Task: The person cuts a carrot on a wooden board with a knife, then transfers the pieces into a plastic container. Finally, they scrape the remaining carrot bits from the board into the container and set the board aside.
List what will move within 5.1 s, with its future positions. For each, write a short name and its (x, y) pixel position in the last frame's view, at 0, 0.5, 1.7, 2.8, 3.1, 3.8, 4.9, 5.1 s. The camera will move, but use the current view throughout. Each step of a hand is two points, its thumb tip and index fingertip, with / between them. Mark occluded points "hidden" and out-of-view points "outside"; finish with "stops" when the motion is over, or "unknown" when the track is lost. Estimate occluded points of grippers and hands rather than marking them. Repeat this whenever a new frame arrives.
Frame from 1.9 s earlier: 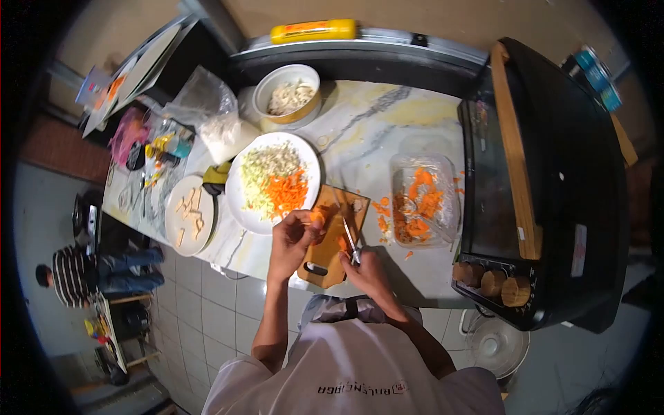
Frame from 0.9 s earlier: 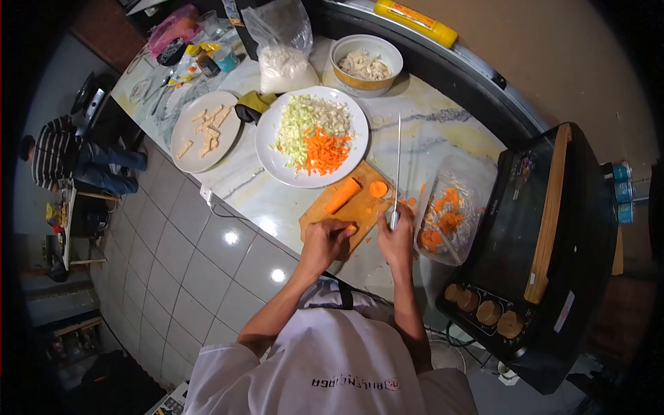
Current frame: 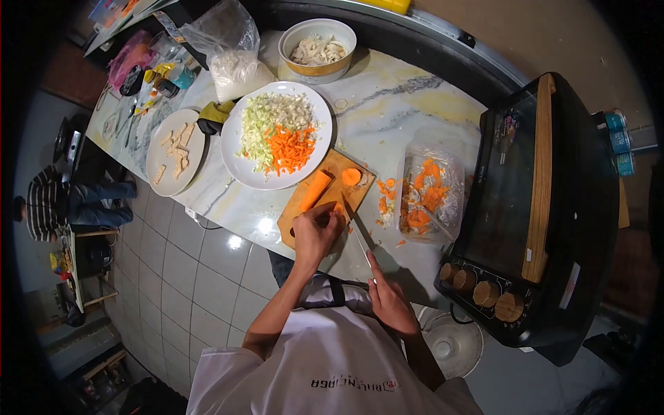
kitchen knife: (362, 241) (361, 241) (357, 235) (361, 220) (361, 234) stops
right hand: (368, 285)/(373, 253) (370, 289)/(370, 253) (365, 287)/(365, 244) (369, 263)/(370, 222) (370, 276)/(370, 234) (370, 278)/(365, 237) (371, 284)/(366, 240) (371, 283)/(363, 242)

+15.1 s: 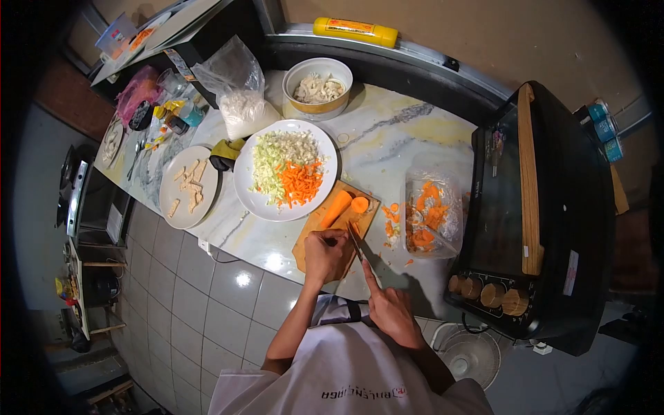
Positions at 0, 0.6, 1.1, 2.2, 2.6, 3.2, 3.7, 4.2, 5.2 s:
kitchen knife: (363, 259) (361, 259) (358, 251) (384, 267) (385, 265) (383, 263) (385, 264) stops
small carrot slice: (352, 230) (352, 228) (352, 229) (357, 225) (362, 221) hidden hidden hidden (310, 186)
left hand: (343, 235)/(343, 234) (343, 237)/(343, 233) (344, 236)/(343, 233) (350, 238)/(348, 230) (357, 228)/(354, 221) (359, 236)/(351, 227) (354, 232)/(350, 227) (355, 232)/(353, 226) (319, 194)/(318, 191)
right hand: (374, 301)/(371, 260) (371, 304)/(370, 258) (368, 295)/(366, 252) (384, 286)/(388, 253) (386, 286)/(389, 254) (384, 283)/(387, 251) (384, 282)/(389, 250) (386, 280)/(392, 248) (387, 281)/(395, 250)

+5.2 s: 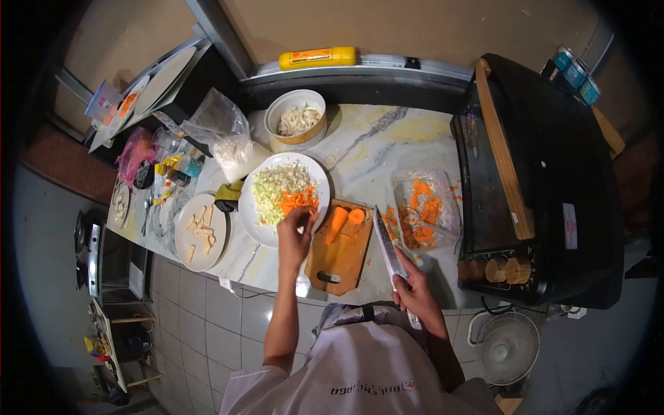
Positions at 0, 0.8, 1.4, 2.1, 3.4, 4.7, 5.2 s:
small carrot slice: (305, 209) (292, 202) (290, 200) hidden hidden hidden hidden
left hand: (314, 215)/(313, 211) (296, 200)/(288, 194) (291, 200)/(279, 192) (346, 246)/(347, 230) (350, 245)/(350, 239) (309, 218)/(306, 204) (361, 227)/(356, 204)
right hand: (394, 280)/(395, 249) (389, 283)/(389, 252) (391, 286)/(388, 256) (392, 283)/(390, 253) (391, 283)/(388, 253) (399, 282)/(400, 251) (407, 284)/(409, 263)

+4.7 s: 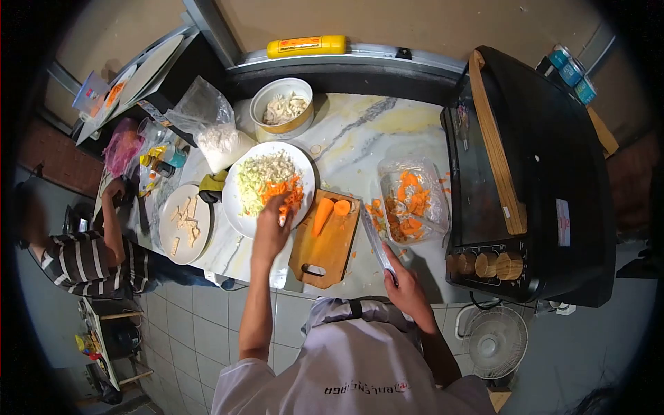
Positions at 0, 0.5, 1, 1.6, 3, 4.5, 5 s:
wooden cutting board: (325, 239) (325, 239) (325, 239) (325, 239) (325, 239) (331, 239) (352, 249)
long carrot piece: (323, 215) (326, 205) (321, 213) hidden (234, 199) (238, 206) (238, 206)
round carrot chunk: (341, 207) (343, 207) (332, 217) (331, 210) hidden (259, 215) (259, 215)
left hand: (293, 209)/(289, 194) (346, 218)/(341, 195) (338, 224)/(331, 207) (330, 222)/(321, 209) (253, 198)/(241, 202) (317, 266)/(311, 249) (342, 282)/(338, 257)
right hand: (385, 276)/(387, 243) (393, 277)/(396, 256) (388, 268)/(393, 250) (388, 267)/(399, 250) (387, 264)/(403, 250) (374, 262)/(387, 254) (373, 263)/(371, 262)

